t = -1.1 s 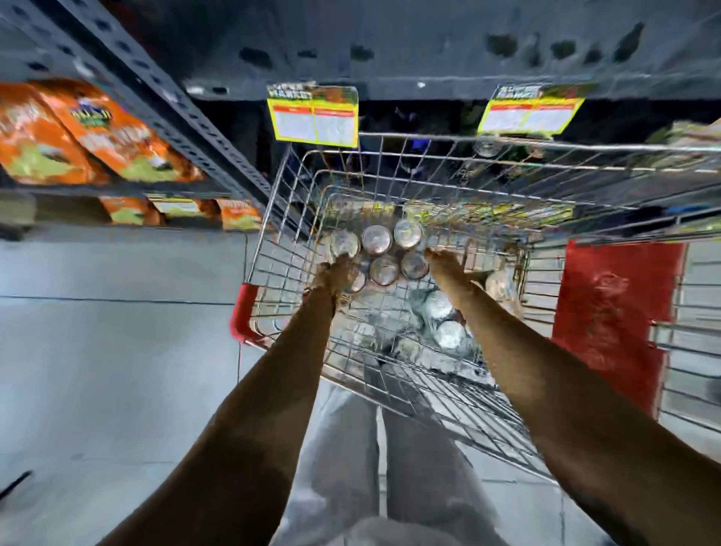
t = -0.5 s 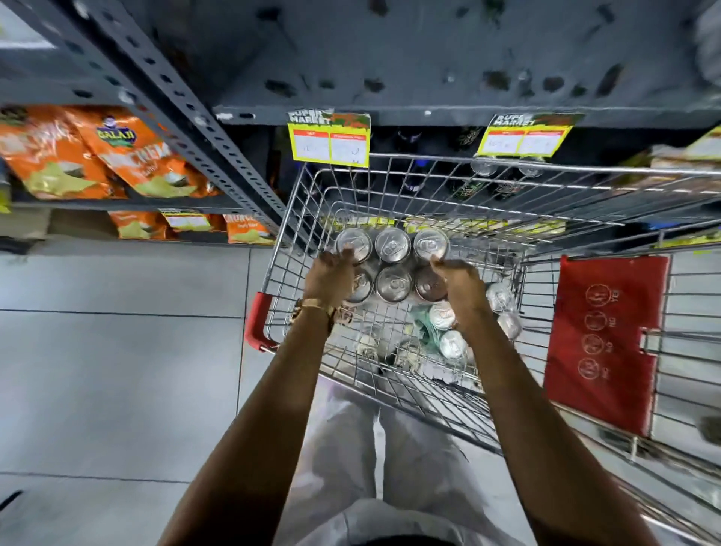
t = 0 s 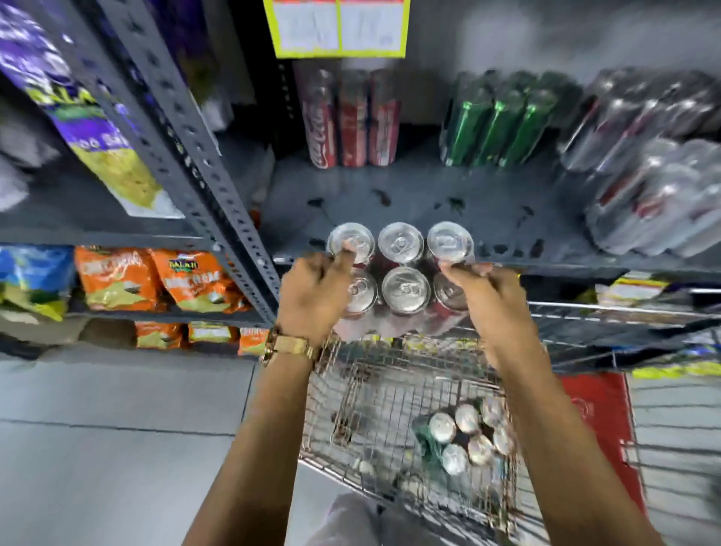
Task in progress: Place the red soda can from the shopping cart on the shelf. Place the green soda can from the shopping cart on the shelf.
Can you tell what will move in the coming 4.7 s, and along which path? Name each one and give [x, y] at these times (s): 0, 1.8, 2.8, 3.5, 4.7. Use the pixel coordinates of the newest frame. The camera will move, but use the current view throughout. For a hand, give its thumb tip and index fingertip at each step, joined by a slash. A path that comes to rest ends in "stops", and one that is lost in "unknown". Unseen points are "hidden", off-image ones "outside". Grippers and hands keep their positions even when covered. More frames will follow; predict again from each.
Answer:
six-pack of red soda cans: [400, 276] [334, 198] stops
six-pack of green soda cans: [469, 435] [469, 432] [562, 273] [525, 185] [526, 202]
left hand: [350, 245]/[338, 286] [441, 405]/[453, 428] [523, 221]/[493, 250] [498, 141]/[477, 166] [496, 163]/[468, 176]
right hand: [441, 264]/[442, 287] [493, 421]/[495, 425] [617, 257]/[603, 299] [570, 166]/[574, 184] [584, 177]/[572, 194]

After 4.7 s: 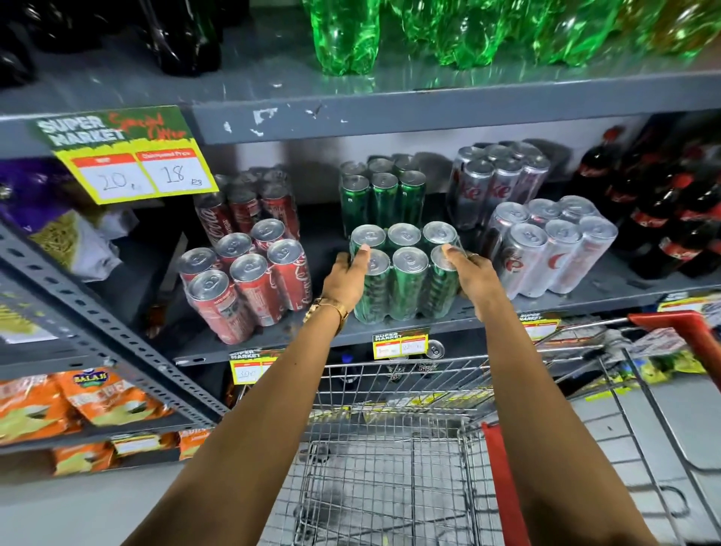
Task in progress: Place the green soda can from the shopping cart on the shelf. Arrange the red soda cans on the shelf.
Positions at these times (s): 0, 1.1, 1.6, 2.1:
six-pack of red soda cans: [244, 281] [244, 281] [252, 274] [262, 283]
left hand: [366, 242]/[353, 253] [364, 245]/[355, 263] [195, 280]/[154, 292] [179, 275]/[185, 279]
right hand: [445, 243]/[447, 255] [452, 243]/[468, 238] [260, 243]/[280, 245] [276, 267]/[278, 288]

